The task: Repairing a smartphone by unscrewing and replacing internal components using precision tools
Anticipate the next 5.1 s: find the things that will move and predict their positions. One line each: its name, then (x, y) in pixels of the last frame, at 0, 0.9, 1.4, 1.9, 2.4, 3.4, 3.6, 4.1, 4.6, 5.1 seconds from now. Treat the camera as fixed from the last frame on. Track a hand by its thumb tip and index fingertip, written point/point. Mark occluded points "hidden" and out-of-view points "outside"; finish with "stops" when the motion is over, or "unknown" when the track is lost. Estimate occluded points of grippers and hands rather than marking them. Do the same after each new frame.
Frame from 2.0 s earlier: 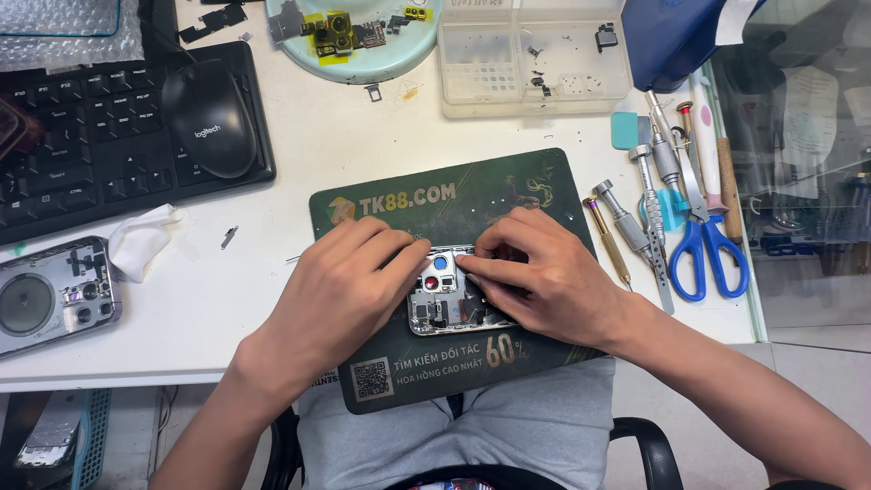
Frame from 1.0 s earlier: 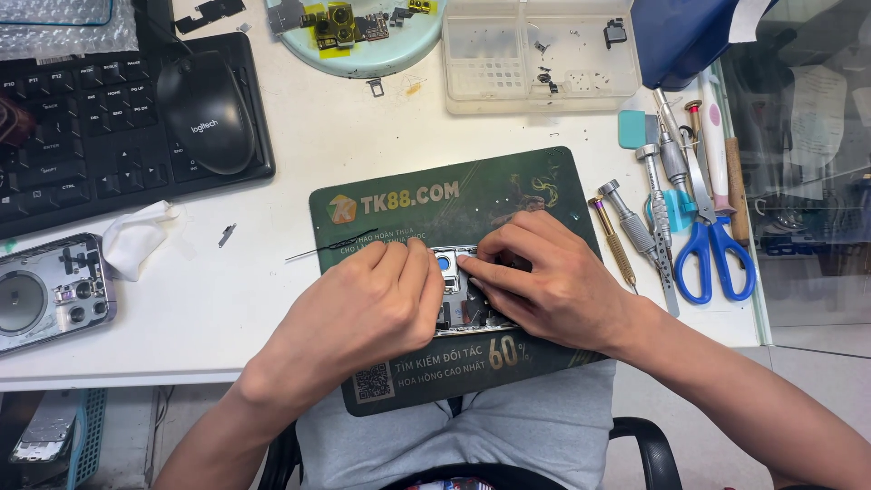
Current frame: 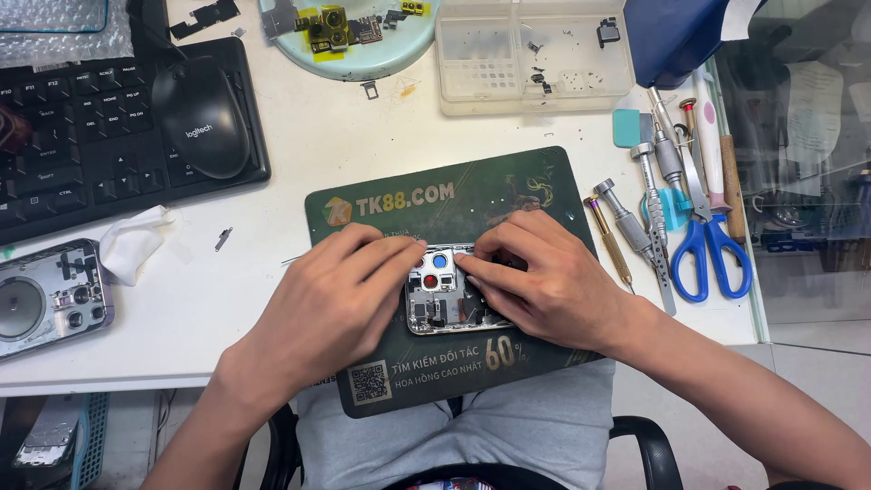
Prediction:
silver precision screwdriver: (627, 226) (627, 226) (627, 226) (627, 226) (627, 226) (621, 215) (631, 203) (660, 136) (541, 182) (536, 184)
opened smartphone chassis: (468, 290) (466, 291) (462, 293) (460, 292) (463, 293) (508, 280) (504, 281) (504, 281) (498, 280) (497, 279)
left hand: (409, 268)/(418, 253) (386, 248)/(394, 286) (397, 250)/(398, 290) (393, 243)/(396, 271) (407, 270)/(416, 248) (466, 328)/(437, 238) (471, 350)/(413, 263) (422, 265)/(389, 265) (434, 240)/(407, 252) (431, 238)/(422, 238)
right hand: (473, 275)/(456, 258) (473, 272)/(456, 258) (468, 273)/(453, 255) (463, 271)/(451, 253) (469, 275)/(453, 254) (614, 221)/(627, 206) (623, 211)/(633, 180) (664, 126)/(653, 124) (515, 197)/(561, 137) (509, 198)/(543, 141)

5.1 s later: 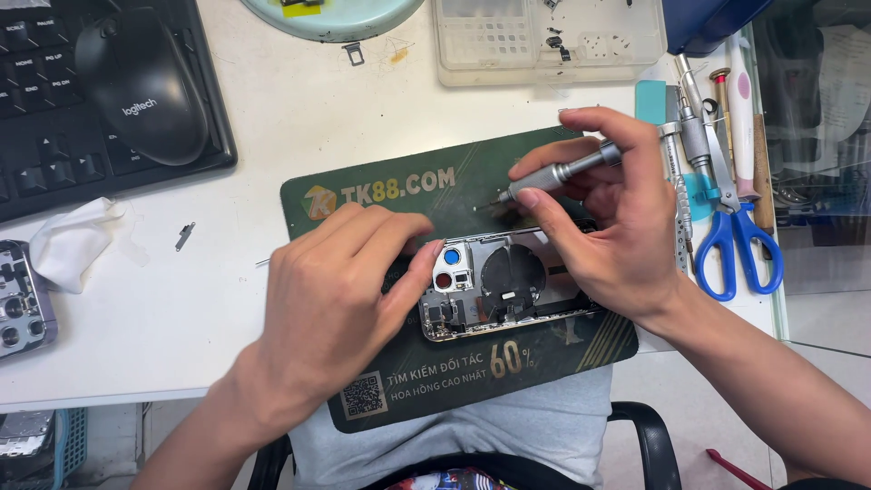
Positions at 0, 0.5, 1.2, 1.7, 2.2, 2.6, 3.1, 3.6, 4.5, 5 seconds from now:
silver precision screwdriver: (558, 174) (555, 196) (553, 199) (552, 200) (553, 202) (554, 201) (583, 218) (563, 303) (579, 289) (602, 287)
left hand: (432, 238)/(421, 238) (490, 266)/(475, 258) (483, 257)/(470, 269) (480, 257)/(469, 272) (481, 258)/(469, 274) (478, 255)/(469, 266) (470, 353)/(442, 224) (463, 346)/(442, 250) (471, 348)/(454, 238) (451, 337)/(470, 245)
right hand: (524, 189)/(570, 122) (542, 187)/(566, 119) (536, 192)/(559, 125) (536, 195)/(557, 126) (532, 198)/(556, 129) (529, 201)/(557, 131) (546, 224)/(603, 174) (529, 304)/(579, 289) (551, 285)/(603, 272) (569, 278)/(630, 265)

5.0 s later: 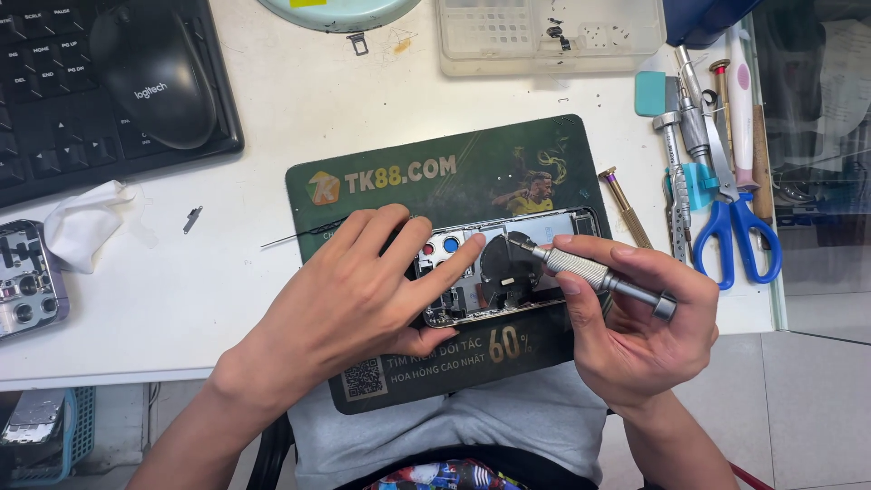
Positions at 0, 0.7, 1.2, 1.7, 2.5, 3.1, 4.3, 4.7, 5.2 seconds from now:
silver precision screwdriver: (599, 276) (595, 274) (591, 275) (569, 283) (522, 286) (516, 298) (545, 285) (606, 253) (601, 254)
left hand: (451, 327)/(470, 236) (444, 327)/(471, 241) (441, 328)/(464, 238) (453, 331)/(449, 229) (457, 327)/(430, 233) (460, 338)/(429, 237) (451, 331)/(419, 204) (412, 232)/(423, 242) (426, 231)/(439, 233)
right hand: (566, 268)/(626, 255) (568, 269)/(627, 250) (568, 272)/(620, 254) (539, 279)/(593, 268) (499, 285)/(532, 271) (497, 300)/(525, 289) (539, 293)/(569, 269) (617, 251)/(642, 222) (608, 252)/(631, 227)

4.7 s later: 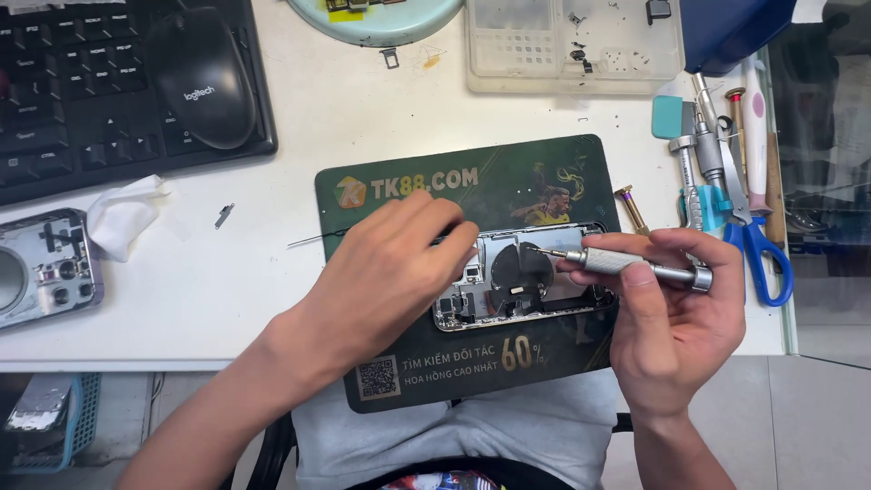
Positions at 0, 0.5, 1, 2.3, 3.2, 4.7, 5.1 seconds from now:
silver precision screwdriver: (623, 265) (619, 266) (617, 265) (618, 268) (508, 298) (448, 275) (451, 277)
opened smartphone chassis: (520, 276) (524, 277) (524, 276) (515, 272) (524, 258) (515, 263) (515, 263)
left hand: (435, 236)/(445, 246) (450, 235)/(462, 237) (452, 241)/(462, 240) (464, 325)/(452, 232) (462, 319)/(453, 232) (450, 316)/(439, 258) (454, 320)/(438, 255)
right hand: (635, 264)/(660, 237) (626, 264)/(649, 242) (624, 264)/(647, 242) (620, 266)/(645, 243) (511, 323)/(539, 309) (469, 300)/(461, 282) (467, 303)/(461, 287)

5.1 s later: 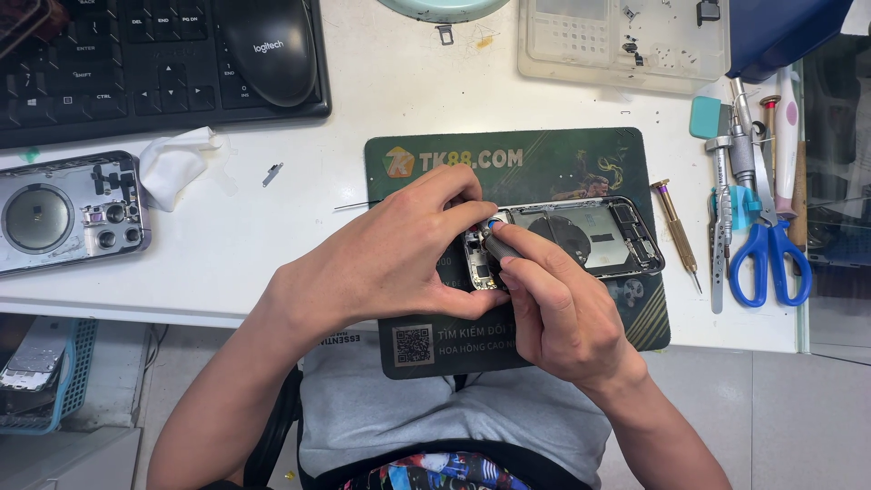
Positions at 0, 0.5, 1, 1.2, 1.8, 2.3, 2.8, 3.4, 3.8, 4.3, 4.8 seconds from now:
silver precision screwdriver: (501, 250) (494, 253) (489, 279) (487, 274) (470, 265) (472, 272) (476, 277) (473, 277) (483, 281) (485, 254) (486, 248)
left hand: (497, 293)/(484, 230) (486, 292)/(486, 228) (478, 302)/(492, 218) (478, 300)/(486, 226) (467, 288)/(478, 224) (459, 283)/(470, 227) (466, 295)/(481, 223) (452, 266)/(479, 237) (467, 277)/(482, 234) (487, 291)/(471, 248) (488, 292)/(453, 259)
right hand: (515, 276)/(512, 260) (510, 287)/(499, 270) (472, 297)/(466, 273) (484, 282)/(472, 261) (449, 291)/(457, 263) (458, 303)/(457, 268) (472, 291)/(461, 266) (472, 292)/(454, 260) (482, 286)/(463, 259) (488, 279)/(478, 255) (479, 256)/(478, 252)

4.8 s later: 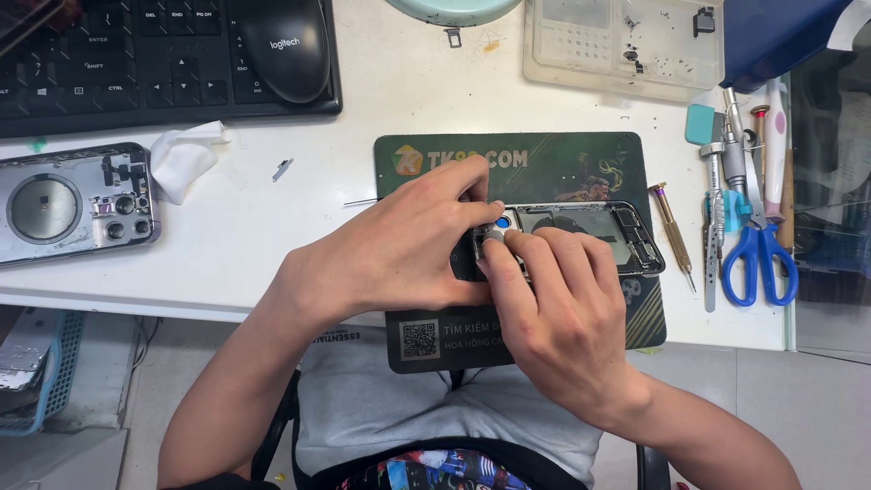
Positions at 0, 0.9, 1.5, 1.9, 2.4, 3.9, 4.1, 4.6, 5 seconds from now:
silver precision screwdriver: (501, 242) (691, 269) (676, 153) (652, 162) (655, 206) (625, 211) (624, 213) (687, 251) (573, 278)
opened smartphone chassis: (569, 238) (562, 251) (573, 255) (574, 254) (583, 252) stops
left hand: (500, 286)/(465, 253) (496, 312)/(503, 216) (506, 305)/(516, 205) (526, 311)/(516, 209) (564, 246)/(559, 219) (557, 251)/(542, 263) (554, 249)/(540, 263) (523, 321)/(516, 188) (525, 313)/(505, 207)
right hand: (494, 250)/(492, 246) (687, 266)/(734, 244) (654, 155)/(708, 101) (636, 171)/(682, 117) (651, 192)/(687, 149) (613, 203)/(643, 157) (611, 205)/(644, 158) (648, 245)/(719, 240) (551, 279)/(592, 270)

